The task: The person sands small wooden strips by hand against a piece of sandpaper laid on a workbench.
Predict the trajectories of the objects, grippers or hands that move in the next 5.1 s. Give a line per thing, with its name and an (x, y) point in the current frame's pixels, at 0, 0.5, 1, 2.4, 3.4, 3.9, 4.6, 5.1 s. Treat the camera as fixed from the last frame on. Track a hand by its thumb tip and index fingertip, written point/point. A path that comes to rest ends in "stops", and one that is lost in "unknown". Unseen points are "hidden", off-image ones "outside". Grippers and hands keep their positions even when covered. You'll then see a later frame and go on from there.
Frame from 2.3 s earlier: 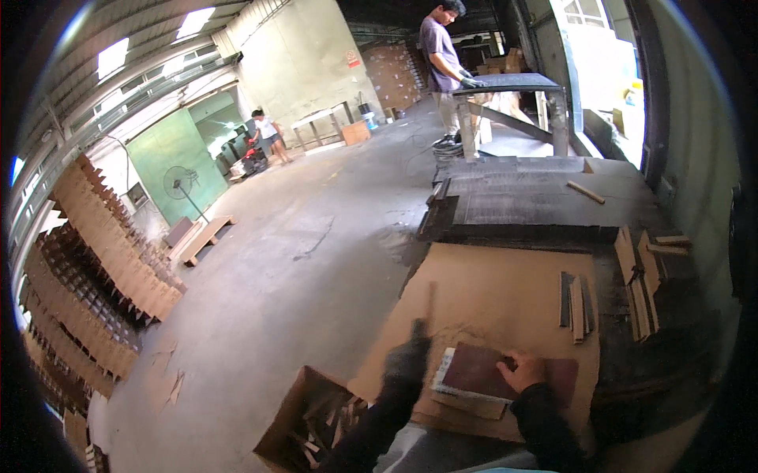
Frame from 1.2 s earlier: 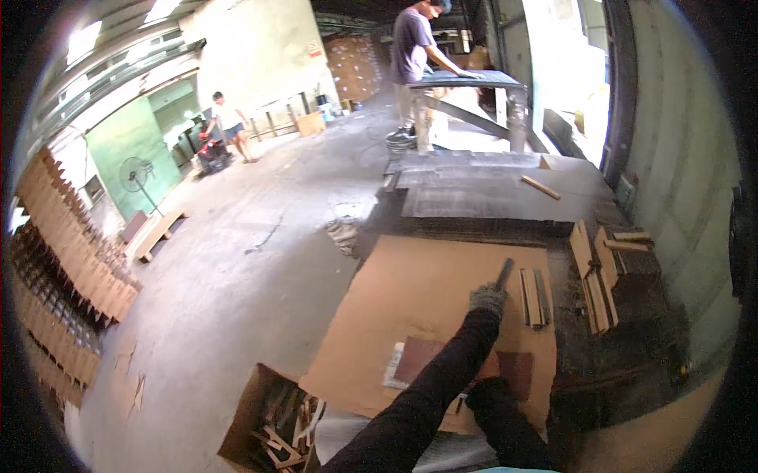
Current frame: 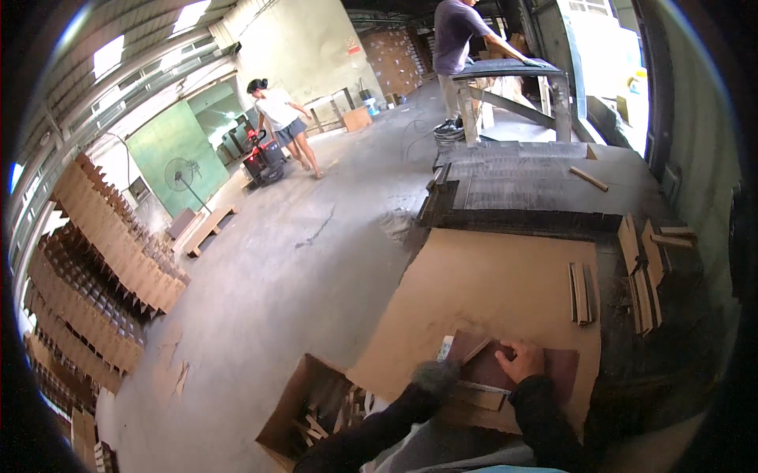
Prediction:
thin wooden strip: (579, 292) (579, 292) (579, 292) (579, 292) (548, 230) (538, 213) (451, 244) (468, 225)
left hand: (450, 375)/(456, 358) (450, 376)/(457, 358) (442, 383)/(446, 369) (459, 370)/(468, 349) (388, 262)/(389, 253) (549, 221)/(541, 208) (433, 276)/(433, 261) (451, 262)/(456, 242)
right hand: (495, 355)/(502, 345) (495, 354)/(503, 343) (496, 350)/(504, 339) (503, 344)/(509, 334) (483, 261)/(488, 259) (482, 272)/(487, 269) (475, 256)/(480, 251) (472, 263)/(479, 258)

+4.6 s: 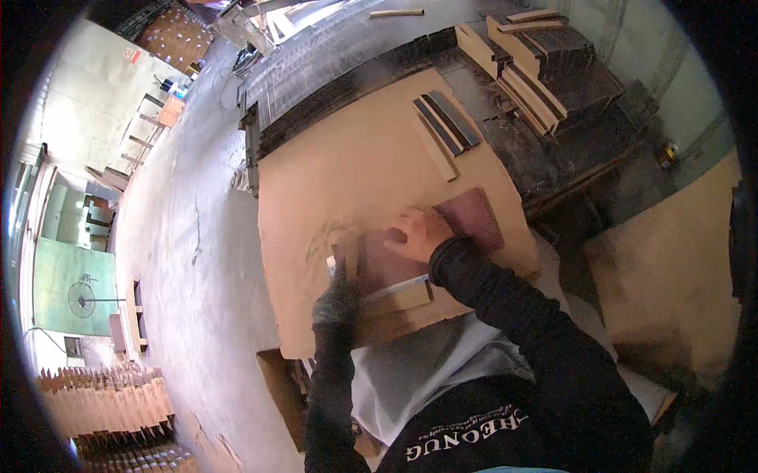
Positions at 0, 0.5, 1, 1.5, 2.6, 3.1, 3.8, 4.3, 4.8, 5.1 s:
thin wooden strip: (351, 258) (358, 212) (359, 195) (358, 257) (370, 218) hidden hidden hidden hidden hidden
thin light wooden strip: (435, 149) (435, 149) (435, 149) (435, 149) (435, 149) (435, 149) (331, 217) (355, 280) (362, 264) (366, 246)
left hand: (353, 288)/(340, 266) (362, 260)/(353, 231) (351, 227)/(344, 212) (353, 277)/(347, 276) (368, 255)/(358, 240) (293, 348)/(272, 337) (344, 238)/(333, 229) (362, 324)/(344, 294) (367, 306)/(353, 281) (359, 282)/(352, 259)
right hand: (388, 243)/(390, 228) (389, 251)/(393, 233) (385, 252)/(389, 232) (385, 250)/(388, 233) (384, 250)/(388, 231) (382, 255)/(386, 234) (380, 250)/(383, 232) (384, 256)/(388, 238) (389, 259)/(393, 242) (394, 252)/(398, 234)

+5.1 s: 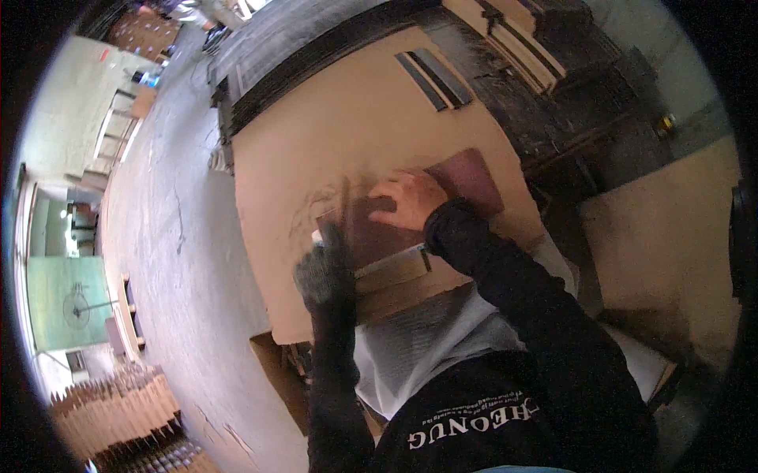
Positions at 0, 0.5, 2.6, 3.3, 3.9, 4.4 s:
thin light wooden strip: (345, 209) (357, 224) hidden hidden hidden hidden
dark-faced wooden strip: (420, 82) (420, 82) (420, 82) (420, 82) (407, 112) (351, 219)
dark and tan wooden strips: (443, 77) (443, 77) (443, 77) (437, 67) (432, 97) (432, 97)
left hand: (340, 249)/(330, 224) (363, 260)/(348, 250) (344, 369)/(337, 365) (381, 295)/(371, 277) (389, 123)/(385, 109) (348, 248)/(338, 241)
right hand: (375, 213)/(378, 193) (374, 215)/(377, 193) (415, 355)/(399, 339) (416, 100)/(420, 73) (451, 127)/(446, 106) (391, 204)/(393, 188)

